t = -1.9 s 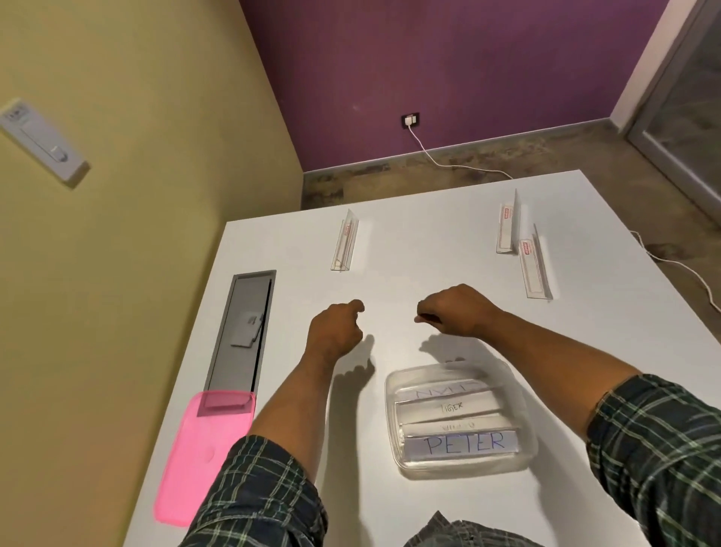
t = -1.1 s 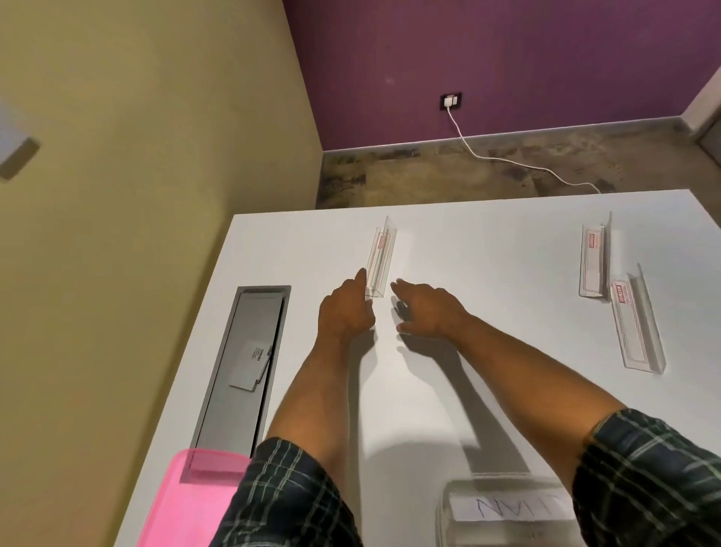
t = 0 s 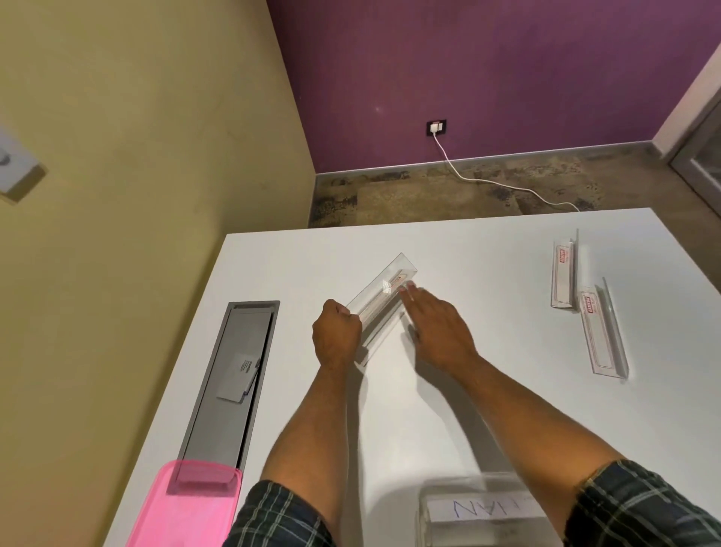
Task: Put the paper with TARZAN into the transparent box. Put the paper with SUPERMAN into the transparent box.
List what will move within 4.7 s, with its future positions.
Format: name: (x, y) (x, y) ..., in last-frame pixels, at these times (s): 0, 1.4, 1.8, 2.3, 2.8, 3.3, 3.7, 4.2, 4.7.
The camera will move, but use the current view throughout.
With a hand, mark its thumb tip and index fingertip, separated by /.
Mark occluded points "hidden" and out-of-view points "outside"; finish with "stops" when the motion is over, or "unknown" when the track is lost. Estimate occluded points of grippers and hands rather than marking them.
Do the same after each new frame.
clear name holder with PANDA/TARZAN paper: (377, 307) (506, 529) (500, 528) (501, 523) (499, 522) (513, 528) stops
left hand: (349, 322)/(347, 318) outside/(439, 519) (424, 532)/(432, 516) (427, 504)/(438, 497) (426, 507)/(437, 495) (491, 503)/(494, 503) (574, 434)/(569, 429) (634, 376)/(613, 363) (619, 359)/(621, 366)
right hand: (416, 337)/(405, 291) outside/(554, 512) (581, 532)/(568, 528) (566, 522)/(558, 513) (582, 533)/(543, 499) (569, 512)/(566, 501) (655, 433)/(659, 391) (639, 405)/(647, 357) (634, 407)/(617, 368)

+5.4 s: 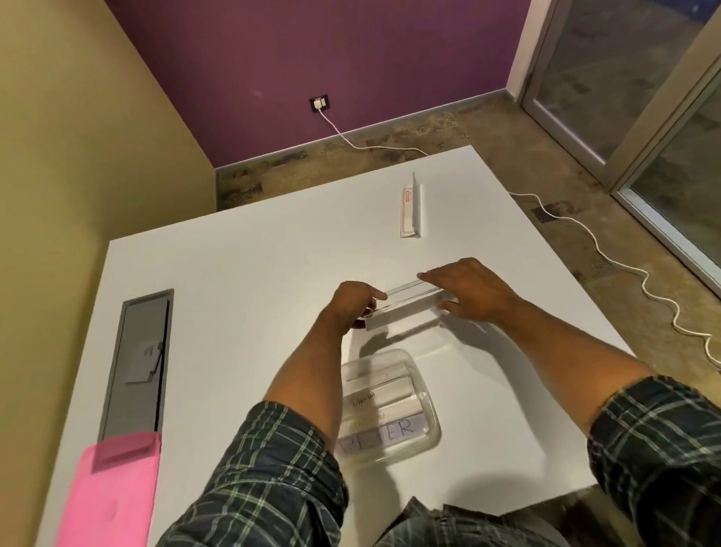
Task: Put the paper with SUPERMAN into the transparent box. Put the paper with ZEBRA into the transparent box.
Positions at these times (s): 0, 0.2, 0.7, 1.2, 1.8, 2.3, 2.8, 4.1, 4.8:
clear name holder with SUPERMAN paper: (403, 300) (382, 329) (362, 411) (367, 433) (372, 439) stops
clear name holder with ZEBRA paper: (410, 209) (410, 209) (410, 209) (410, 209) (410, 209) (410, 209) (410, 209) (377, 232) (357, 355)
left hand: (380, 302)/(385, 302) (356, 328)/(357, 330) (345, 402)/(327, 410) (313, 442)/(320, 430) (328, 447)/(325, 438) (359, 316)/(355, 319) (403, 250)/(398, 247) (342, 252)/(346, 248) (299, 363)/(303, 366)
right hand: (444, 305)/(424, 274) (419, 337)/(398, 302) (399, 418)/(377, 387) (405, 437)/(388, 408) (401, 430)/(385, 402) (427, 290)/(425, 259) (434, 236)/(439, 214) (419, 260)/(402, 217) (389, 368)/(379, 333)

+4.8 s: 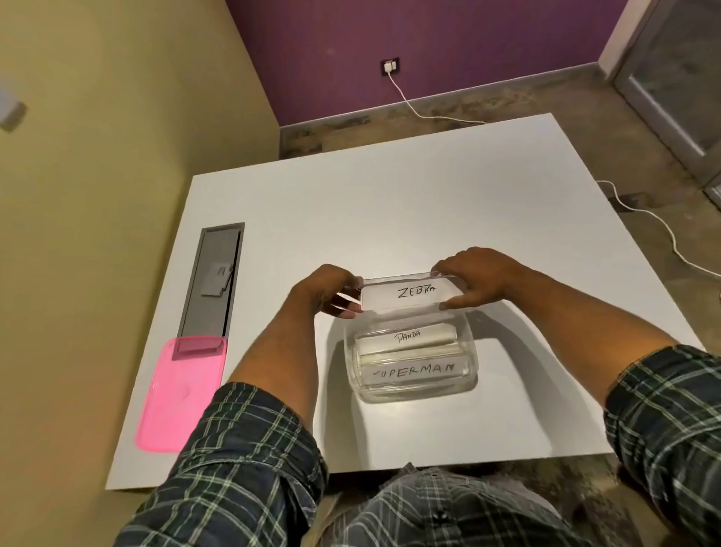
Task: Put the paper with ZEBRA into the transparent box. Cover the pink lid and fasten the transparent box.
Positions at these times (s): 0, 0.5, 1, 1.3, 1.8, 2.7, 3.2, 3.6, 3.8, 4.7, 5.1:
clear name holder with ZEBRA paper: (410, 293) (406, 323) (402, 333) (404, 334) (405, 334) (391, 337) (391, 337) (391, 337) (391, 337) (391, 337) hidden
pink plastic lid: (182, 392) (182, 392) (182, 392) (182, 392) (182, 392) (182, 392) (195, 385) (200, 385) (197, 386) (258, 300) (381, 330)
left hand: (359, 288)/(362, 292) (363, 311)/(358, 323) (354, 334)/(360, 328) (349, 324)/(351, 319) (352, 326)/(348, 316) (230, 351)/(222, 343) (206, 417)/(198, 413) (200, 428)/(200, 417) (195, 422)/(193, 415) (190, 278)/(182, 296) (325, 312)/(323, 321)
right hand: (441, 306)/(434, 275) (435, 337)/(428, 304) (432, 340)/(430, 311) (441, 327)/(438, 315) (439, 326)/(442, 317) (288, 305)/(281, 292) (237, 348)/(219, 334) (227, 363)/(204, 355) (232, 363)/(212, 357) (281, 263)/(290, 256) (413, 296)/(424, 289)

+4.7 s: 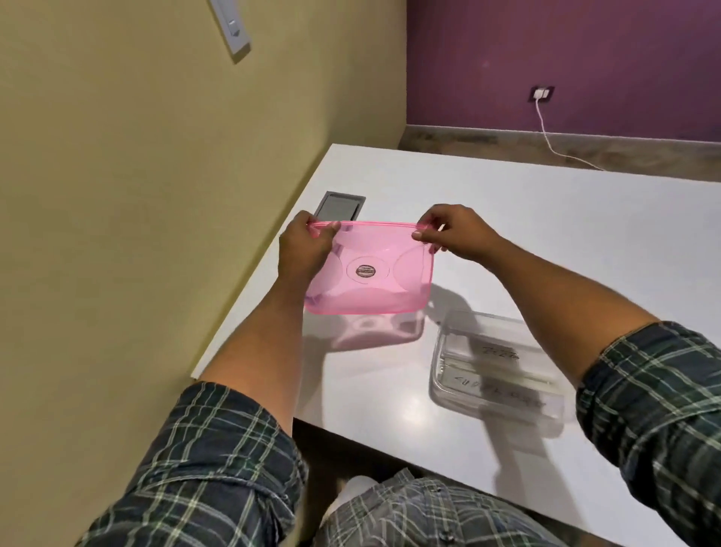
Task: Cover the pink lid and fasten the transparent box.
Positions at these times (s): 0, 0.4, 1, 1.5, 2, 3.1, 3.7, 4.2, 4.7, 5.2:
pink plastic lid: (367, 268) (477, 343) (503, 360) (503, 358) (502, 358) (501, 347) stops
left hand: (339, 224)/(325, 237) (436, 301)/(430, 308) (453, 311)/(459, 315) (458, 308)/(460, 311) (460, 311)/(441, 315) (458, 297)/(438, 306) (447, 313)/(435, 329) (445, 310)/(443, 334) (443, 312)/(439, 330) (462, 293)/(450, 304)
right hand: (420, 240)/(429, 237) (537, 317)/(549, 316) (562, 332)/(572, 338) (561, 330)/(572, 338) (562, 334)/(575, 348) (559, 324)/(580, 340) (565, 322)/(574, 326) (565, 324)/(577, 325) (545, 317)/(555, 319) (503, 312)/(531, 327)

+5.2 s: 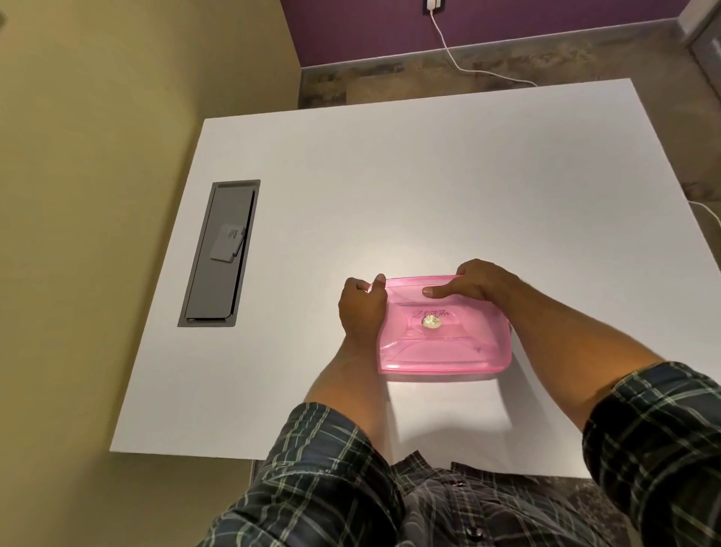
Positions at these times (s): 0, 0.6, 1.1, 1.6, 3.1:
left hand: (379, 277)/(371, 291) (372, 276)/(369, 290) (371, 268)/(372, 287) (381, 301)/(365, 314) (379, 314)/(358, 328)
right hand: (422, 292)/(456, 293) (456, 260)/(463, 277) (471, 265)/(473, 278) (489, 298)/(503, 315) (490, 296)/(499, 303)

